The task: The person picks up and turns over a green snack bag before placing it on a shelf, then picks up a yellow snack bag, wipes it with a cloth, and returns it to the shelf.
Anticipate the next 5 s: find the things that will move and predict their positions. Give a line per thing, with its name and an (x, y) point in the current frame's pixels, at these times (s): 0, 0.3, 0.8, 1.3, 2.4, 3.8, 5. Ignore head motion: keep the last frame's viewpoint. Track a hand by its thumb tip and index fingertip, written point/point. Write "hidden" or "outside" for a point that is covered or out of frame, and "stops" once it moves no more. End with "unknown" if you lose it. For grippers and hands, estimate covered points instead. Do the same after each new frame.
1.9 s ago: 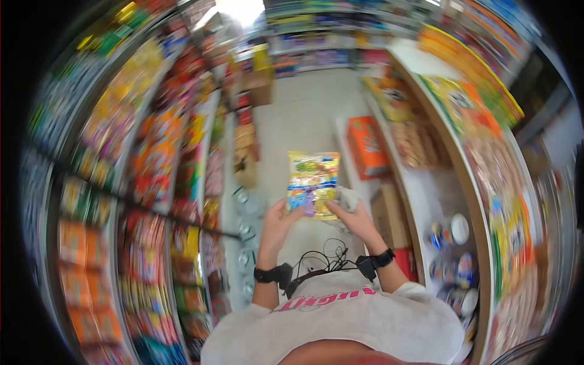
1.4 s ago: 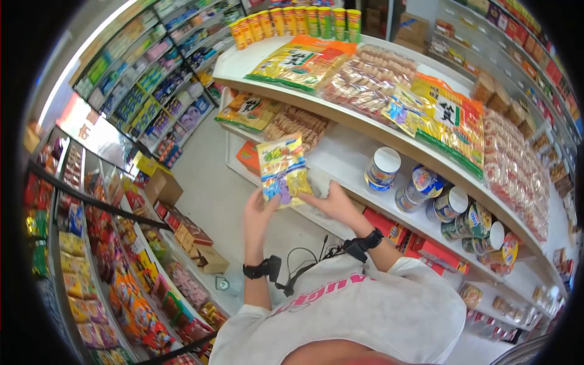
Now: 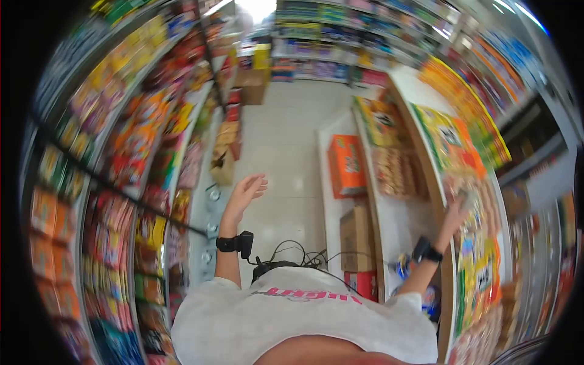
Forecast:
yellow cartoon snack bag: hidden hidden (115, 285) (115, 285) (115, 285) (194, 272) (210, 245)
light gray wiping cloth: (461, 197) (344, 192) (247, 205) (158, 265) (122, 294) (230, 290) (231, 254)
left hand: (259, 177)/(265, 176) (195, 220)/(201, 217) (161, 293)/(162, 285) (132, 316)/(130, 311) (119, 315)/(121, 311) (183, 290)/(178, 274) (212, 280)/(180, 254)
right hand: (459, 195)/(461, 198) (350, 186)/(349, 182) (238, 199)/(237, 196) (150, 261)/(152, 257) (115, 288)/(115, 283) (215, 292)/(210, 281) (222, 275)/(221, 253)

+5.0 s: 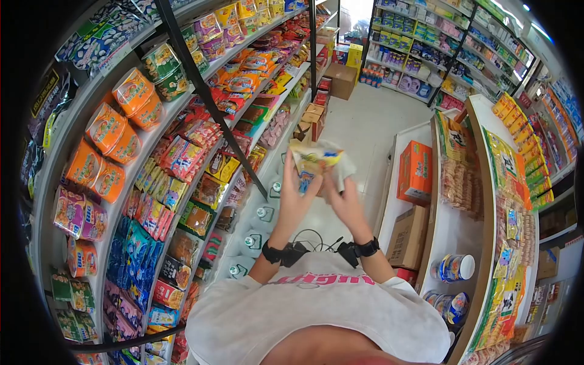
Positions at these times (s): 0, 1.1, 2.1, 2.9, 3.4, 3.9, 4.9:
yellow cartoon snack bag: (312, 164) (302, 191) (320, 170) (297, 175) (275, 181) (251, 196) (329, 170)
light gray wiping cloth: (339, 166) (324, 185) (336, 183) (329, 197) (336, 184) (289, 194) (338, 207)
left hand: (320, 176)/(296, 149) (296, 174)/(293, 167) (291, 170)/(292, 161) (273, 169)/(284, 164) (267, 190)/(262, 178) (245, 197)/(245, 189) (312, 168)/(329, 164)
right hand: (324, 182)/(327, 166) (318, 172)/(315, 172) (325, 180)/(327, 169) (325, 175)/(321, 179) (336, 170)/(333, 174) (273, 194)/(281, 198) (338, 218)/(335, 198)

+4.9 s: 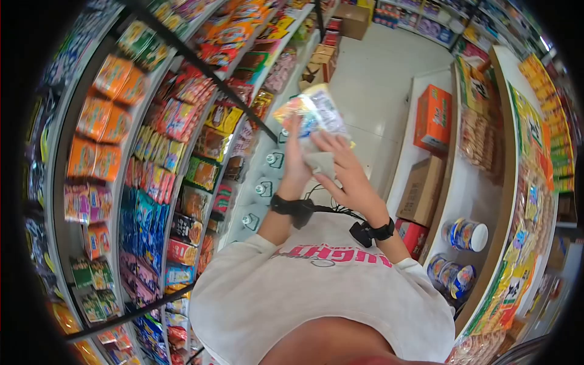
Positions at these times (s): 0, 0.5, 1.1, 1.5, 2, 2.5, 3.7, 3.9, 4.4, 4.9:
yellow cartoon snack bag: (315, 117) (372, 128) (356, 87) (412, 81) (503, 143) (538, 217) (532, 244) stops
light gray wiping cloth: (321, 162) (406, 152) (381, 116) (428, 107) (512, 166) (522, 234) (485, 148) (466, 119) (371, 89) (217, 150)
left hand: (292, 116)/(317, 109) (347, 102)/(361, 102) (338, 64)/(356, 68) (387, 75)/(394, 78) (491, 147)/(492, 147) (533, 207)/(535, 202) (366, 70)/(371, 74) (326, 69)/(333, 72) (234, 131)/(240, 126) (180, 180)/(184, 173)
right hand: (322, 174)/(318, 151) (412, 140)/(400, 144) (391, 104)/(381, 107) (415, 106)/(422, 101) (501, 168)/(516, 166) (526, 233)/(525, 239) (493, 145)/(497, 146) (473, 115)/(477, 114) (373, 82)/(374, 80) (210, 140)/(212, 141)

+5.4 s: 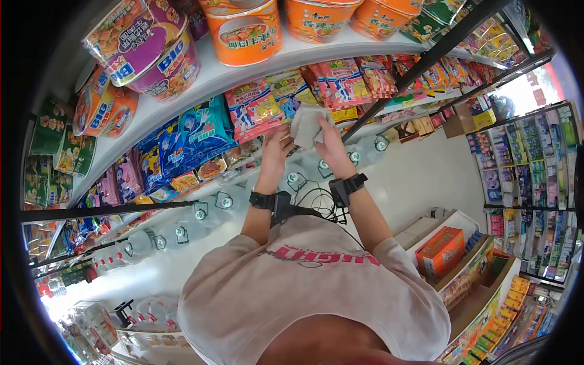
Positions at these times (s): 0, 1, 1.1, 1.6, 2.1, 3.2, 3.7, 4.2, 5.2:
yellow cartoon snack bag: (295, 99) (358, 147) (382, 167) (424, 228) (433, 247) (445, 260) (437, 260) (440, 250) (448, 245)
light gray wiping cloth: (309, 126) (413, 196) (438, 215) (437, 253) (456, 263) (466, 282) (460, 269) (455, 275) (458, 281)
left hand: (283, 130)/(287, 126) (359, 158)/(360, 146) (388, 180)/(389, 167) (432, 242)/(433, 228) (438, 260)/(441, 247) (461, 273)/(461, 265) (459, 260)/(453, 261) (461, 240)/(461, 239) (459, 262)/(463, 252)
right hand: (320, 115)/(314, 111) (422, 197)/(414, 189) (439, 218)/(430, 210) (436, 256)/(438, 243) (462, 262)/(455, 253) (462, 281)/(476, 273) (466, 264)/(466, 255) (459, 270)/(455, 257) (456, 280)/(468, 268)

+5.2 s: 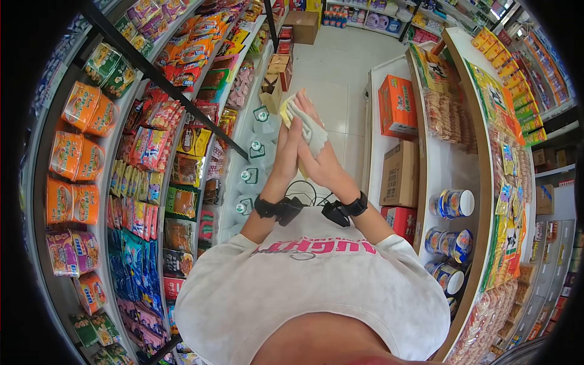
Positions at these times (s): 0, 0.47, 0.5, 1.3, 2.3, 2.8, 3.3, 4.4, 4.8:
yellow cartoon snack bag: (289, 117) (292, 114) (290, 115) (291, 126) (319, 115) (316, 121) (339, 107) (259, 104) (236, 127)
light gray wiping cloth: (310, 128) (307, 127) (300, 133) (317, 123) (374, 124) (361, 126) (335, 134) (311, 128) (264, 132)
left hand: (289, 117)/(301, 102) (277, 109)/(302, 104) (274, 108)/(300, 101) (268, 108)/(293, 102) (305, 124)/(305, 112) (293, 130)/(298, 124) (315, 131)/(316, 117) (252, 120)/(253, 106) (232, 138)/(234, 129)
right hand: (298, 133)/(298, 106) (299, 132)/(300, 104) (294, 138)/(292, 109) (304, 124)/(308, 119) (371, 112)/(367, 107) (341, 123)/(340, 122) (355, 112)/(328, 108) (299, 120)/(302, 115) (252, 135)/(255, 128)

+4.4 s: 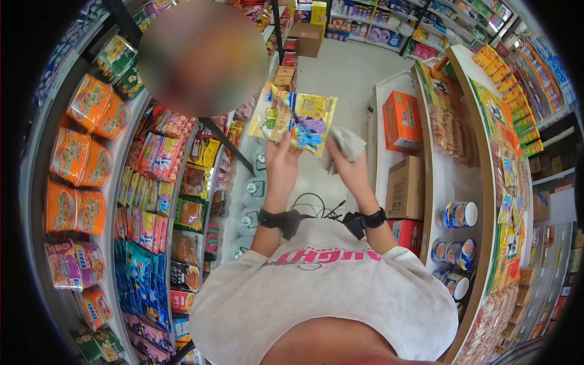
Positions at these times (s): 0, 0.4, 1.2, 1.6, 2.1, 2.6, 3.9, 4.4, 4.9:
yellow cartoon snack bag: (294, 120) (266, 140) (346, 142) (432, 180) (474, 192) (517, 200) hidden hidden hidden
light gray wiping cloth: (345, 146) (297, 147) (384, 146) (461, 165) (503, 224) (510, 243) (290, 139) (282, 141) (258, 161)
left hand: (288, 135)/(286, 120) (262, 152)/(261, 142) (324, 165)/(317, 146) (410, 179)/(413, 167) (466, 184)/(468, 176) (516, 187)/(514, 167) (199, 224)/(203, 214) (198, 226)/(198, 218) (176, 215)/(172, 206)
right hand: (335, 138)/(336, 133) (285, 150)/(286, 143) (370, 135)/(366, 134) (458, 163)/(451, 157) (509, 222)/(504, 216) (516, 249)/(514, 241) (289, 123)/(281, 120) (279, 132)/(271, 129) (256, 149)/(246, 150)

